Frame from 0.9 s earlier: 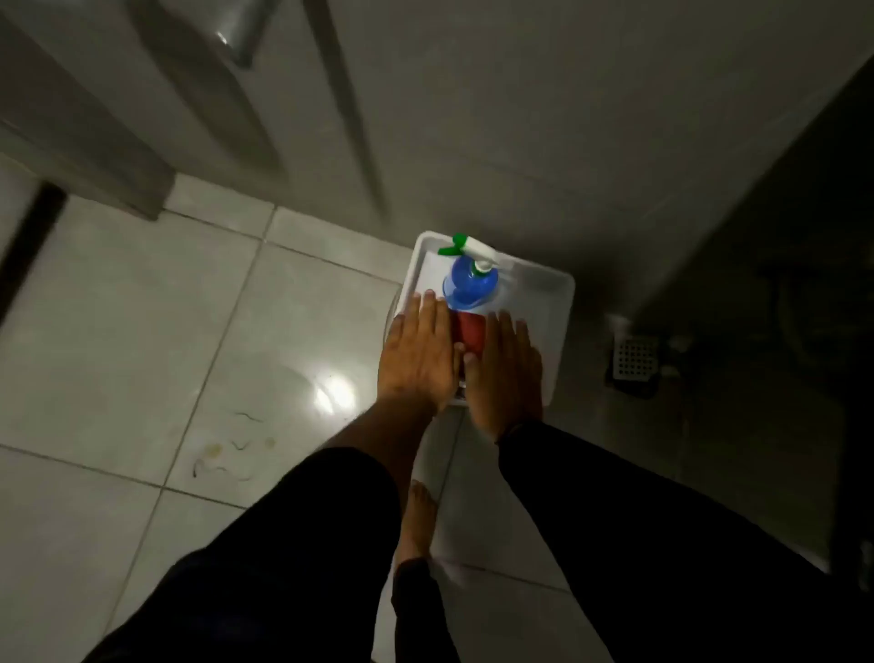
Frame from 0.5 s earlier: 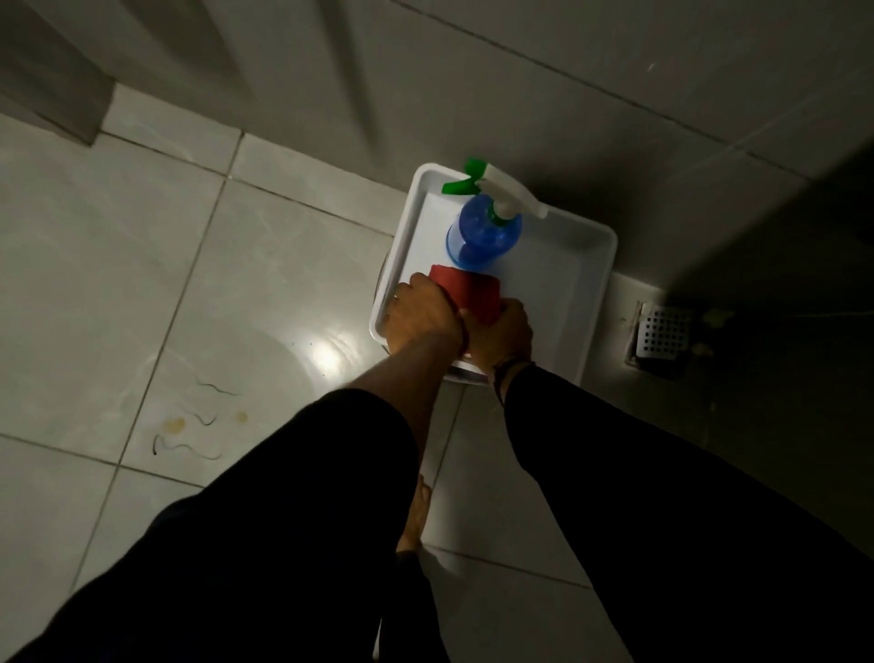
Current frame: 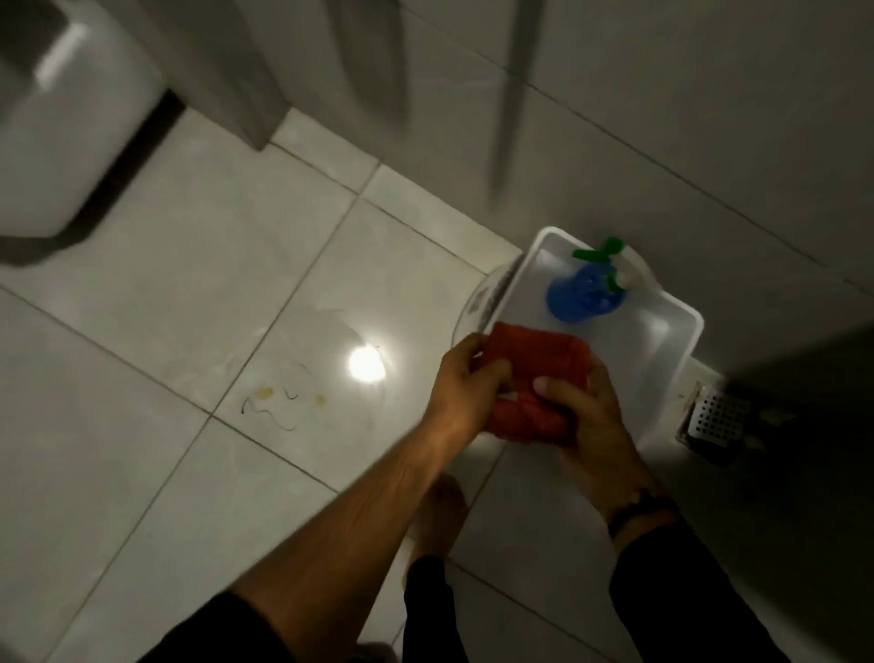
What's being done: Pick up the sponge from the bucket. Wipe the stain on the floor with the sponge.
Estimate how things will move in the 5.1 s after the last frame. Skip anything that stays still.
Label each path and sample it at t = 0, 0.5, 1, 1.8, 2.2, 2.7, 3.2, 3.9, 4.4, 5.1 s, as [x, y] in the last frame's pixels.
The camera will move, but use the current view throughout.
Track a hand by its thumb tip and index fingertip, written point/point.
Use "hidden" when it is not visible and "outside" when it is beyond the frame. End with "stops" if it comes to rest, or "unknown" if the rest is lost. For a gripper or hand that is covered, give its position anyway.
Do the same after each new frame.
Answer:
red sponge cloth: [535, 383] [325, 394] [288, 365] [272, 463] [304, 450] [315, 402] [286, 426] [240, 391] [344, 431] [325, 441]
left hand: [497, 374]/[504, 359] [265, 463]/[242, 454] [239, 464]/[208, 451] stops
right hand: [519, 387]/[540, 350] [318, 380]/[313, 381] [279, 374]/[278, 336] [283, 478]/[263, 450] [313, 464]/[298, 433] [317, 416]/[309, 379] [289, 437]/[279, 400] [244, 405]/[229, 373] [339, 433]/[329, 398] [327, 456]/[310, 427]

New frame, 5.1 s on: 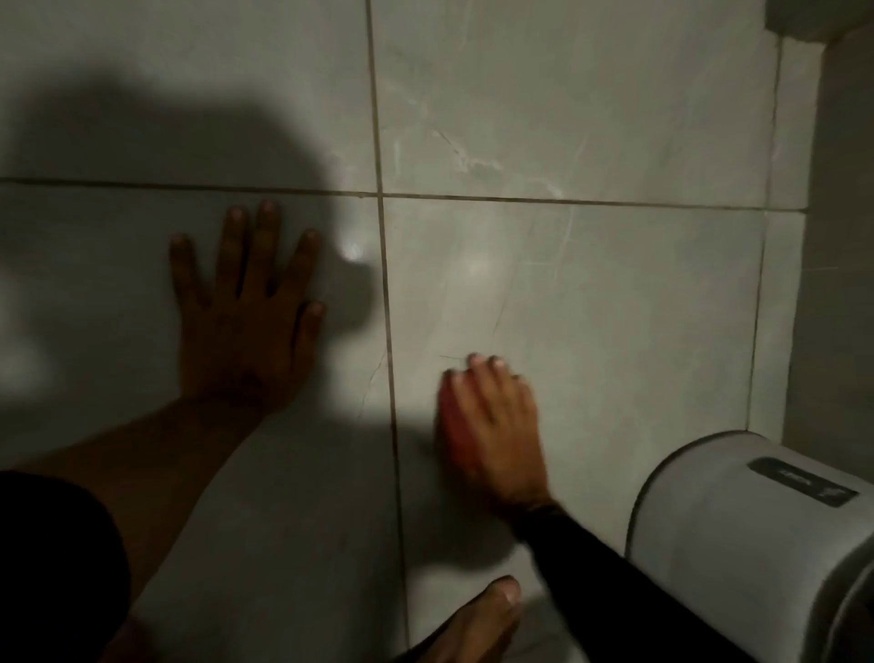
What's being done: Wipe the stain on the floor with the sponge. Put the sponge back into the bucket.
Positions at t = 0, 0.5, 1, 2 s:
red sponge cloth: [475, 421] [455, 379] outside outside
left hand: [312, 302]/[297, 228] [313, 311]/[304, 237] outside outside
right hand: [443, 435]/[458, 371] [437, 394]/[483, 335] outside outside

